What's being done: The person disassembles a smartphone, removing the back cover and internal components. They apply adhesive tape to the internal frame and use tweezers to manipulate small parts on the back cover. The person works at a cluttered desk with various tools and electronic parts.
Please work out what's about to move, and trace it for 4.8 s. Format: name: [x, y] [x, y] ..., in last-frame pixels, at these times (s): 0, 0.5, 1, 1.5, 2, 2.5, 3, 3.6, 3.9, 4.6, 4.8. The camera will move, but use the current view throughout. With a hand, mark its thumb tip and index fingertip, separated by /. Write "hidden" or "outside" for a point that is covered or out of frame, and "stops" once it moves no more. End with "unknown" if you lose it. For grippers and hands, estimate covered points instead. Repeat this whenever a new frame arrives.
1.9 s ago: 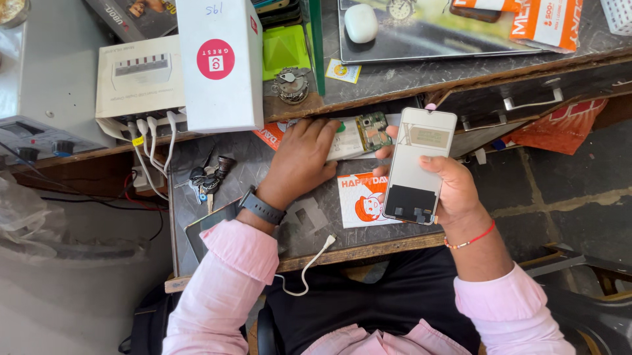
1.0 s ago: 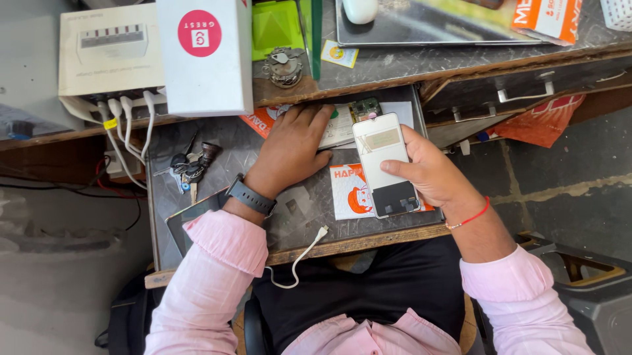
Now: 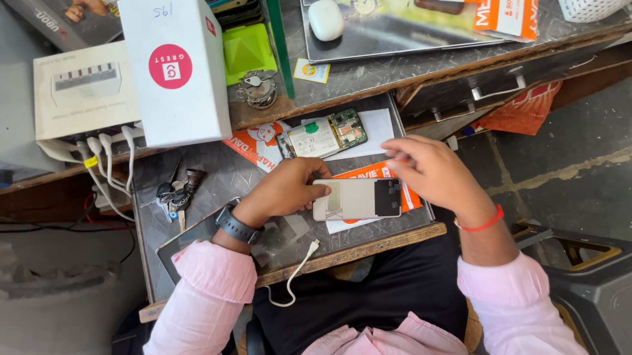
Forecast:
white phone panel with black patch: [357, 199] [355, 182] [360, 183] [359, 185] [357, 182] [352, 192] stops
roll of masking tape: hidden hidden hidden hidden outside outside [326, 119] [324, 135] [322, 132] [313, 176] [310, 176]
left hand: [328, 191]/[328, 183] [327, 181]/[320, 172] [341, 185]/[328, 168] [341, 176]/[332, 163] [337, 165]/[330, 153] [336, 157]/[330, 133] [321, 162]/[295, 118] [319, 176]/[286, 108] [315, 162]/[322, 136] [246, 191]/[297, 159] [306, 207]/[302, 152]
right hand: [392, 166]/[386, 145] [402, 194]/[406, 158] [400, 193]/[406, 154] [459, 96]/[465, 74] outside outside [367, 120]/[352, 77] [335, 138]/[340, 116] [331, 133]/[340, 110] [334, 210]/[337, 197] [321, 215]/[326, 194]

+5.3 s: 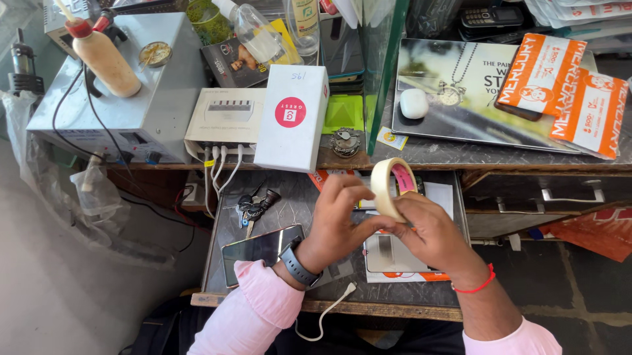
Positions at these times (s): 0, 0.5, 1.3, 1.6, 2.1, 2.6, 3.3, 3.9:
left hand: [395, 226]/[371, 189] [392, 223]/[379, 199] [395, 223]/[382, 205] [394, 222]/[382, 201] [400, 235]/[373, 205] [393, 222]/[384, 195] [390, 215]/[378, 202] [389, 214]/[375, 191]
right hand: [382, 228]/[389, 215] [384, 226]/[389, 215] [385, 225]/[393, 215] [383, 225]/[392, 215] [387, 234]/[379, 212] [384, 223]/[383, 209] [390, 219]/[391, 208] [392, 218]/[389, 205]

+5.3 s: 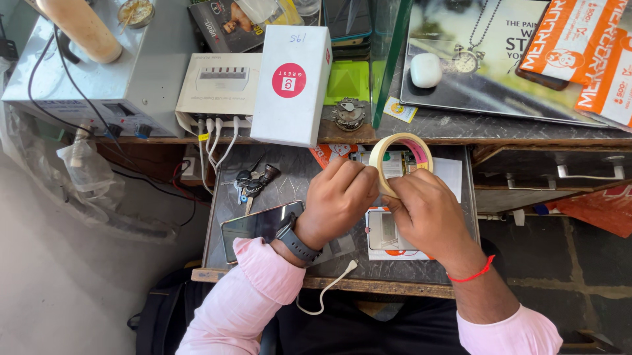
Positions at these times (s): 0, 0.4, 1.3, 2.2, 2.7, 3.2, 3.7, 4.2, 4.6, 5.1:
roll of masking tape: [401, 165] [419, 161] [420, 165] [462, 151] [503, 111] [512, 92] stops
small strip of masking tape: hidden [378, 174] [388, 183] [378, 185] [371, 174] [380, 179] [391, 177] [437, 178] [406, 212] [396, 195]
left hand: [372, 180]/[374, 173] [383, 184]/[374, 165] [385, 182]/[381, 177] [373, 188]/[377, 186] [368, 173]/[366, 168] [374, 174]/[378, 169] [376, 177]/[377, 170] [372, 173]/[371, 166] [400, 217]/[403, 203] [391, 202]/[397, 183]
right hand: [387, 198]/[391, 190] [396, 187]/[402, 181] [398, 183]/[402, 185] [465, 161]/[446, 175] [469, 135]/[480, 128] [445, 129]/[460, 110] [402, 185]/[404, 175] [438, 177]/[442, 178] [409, 219]/[420, 214] [405, 203]/[403, 194]

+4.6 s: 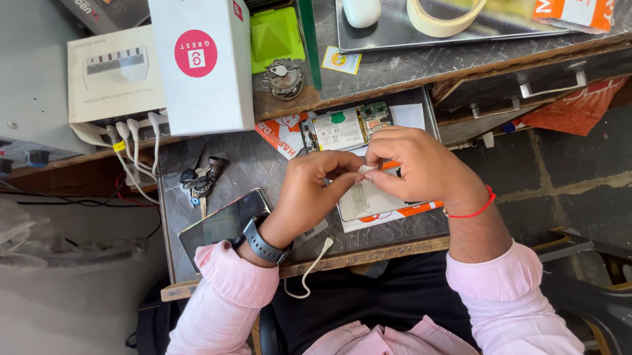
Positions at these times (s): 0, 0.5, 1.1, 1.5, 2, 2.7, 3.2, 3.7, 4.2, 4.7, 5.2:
small strip of masking tape: [364, 171] [351, 154] [347, 150] [344, 152] [340, 164] [338, 153] [300, 120] [287, 7] outside stops
small strip of masking tape: hidden hidden hidden hidden hidden [351, 147] [347, 143] [355, 133] [357, 134] [349, 133] [345, 149]
left hand: [359, 177]/[359, 162] [347, 164]/[348, 140] [342, 159]/[342, 139] [342, 155]/[339, 152] [339, 153]/[340, 158] [336, 149]/[334, 140] [295, 122]/[290, 111] [287, 17]/[271, 2] [265, 5]/outside [354, 140]/[344, 120] [342, 136]/[339, 121]
right hand: [369, 177]/[379, 169] [362, 161]/[357, 150] [360, 150]/[359, 145] [350, 158]/[354, 156] [351, 164]/[349, 160] [349, 150]/[352, 145] [352, 140]/[356, 137] [353, 136]/[357, 132] [353, 139]/[359, 132] [351, 144]/[349, 128] [348, 155]/[349, 106]

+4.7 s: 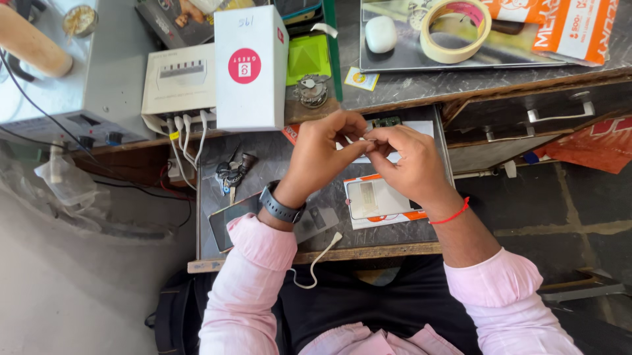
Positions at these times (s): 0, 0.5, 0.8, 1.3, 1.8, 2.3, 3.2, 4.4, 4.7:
small strip of masking tape: [367, 139] [363, 154] [366, 156] [359, 140] [388, 148] [383, 149] [391, 150] [401, 148] [400, 152]
left hand: [371, 145]/[364, 128] [362, 142]/[360, 129] [366, 161]/[366, 139] [360, 141]/[362, 128] [380, 150]/[388, 136] [376, 143]/[378, 138] [387, 151]/[386, 121] [386, 148]/[387, 146] [382, 149]/[382, 152]
right hand: [369, 149]/[368, 135] [366, 160]/[370, 117] [366, 164]/[368, 117] [382, 154]/[383, 131] [380, 162]/[375, 160] [382, 161]/[377, 162] [392, 155]/[393, 152] [395, 148]/[394, 144] [391, 154]/[392, 151]

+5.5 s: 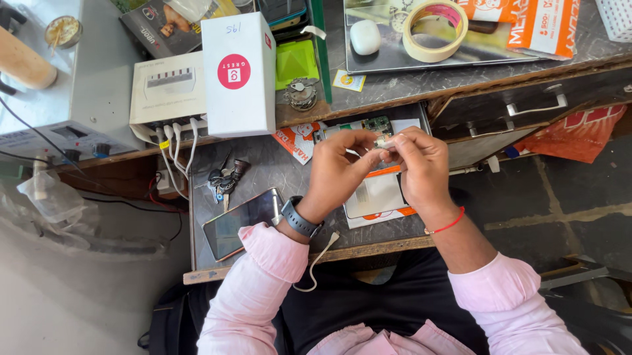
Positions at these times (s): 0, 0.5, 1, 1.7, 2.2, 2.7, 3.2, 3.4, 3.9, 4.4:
small strip of masking tape: [384, 143] [385, 141] [387, 144] [382, 155] [385, 159] [399, 174] [400, 181] [397, 180] [392, 177] [391, 175]
left hand: [380, 153]/[375, 139] [379, 147]/[379, 136] [374, 144]/[368, 129] [379, 157]/[378, 137] [381, 159]/[381, 156] [398, 173]/[395, 171] [399, 182]/[395, 183] [397, 181]/[393, 181] [389, 176]/[386, 175] [389, 176]/[386, 172]
right hand: [400, 138]/[389, 147] [396, 142]/[382, 141] [382, 147]/[388, 144] [376, 163]/[382, 156] [377, 162]/[380, 159] [459, 199]/[460, 179] [438, 210]/[442, 185] [440, 215]/[442, 183] [465, 229]/[428, 201] [448, 219]/[419, 196]

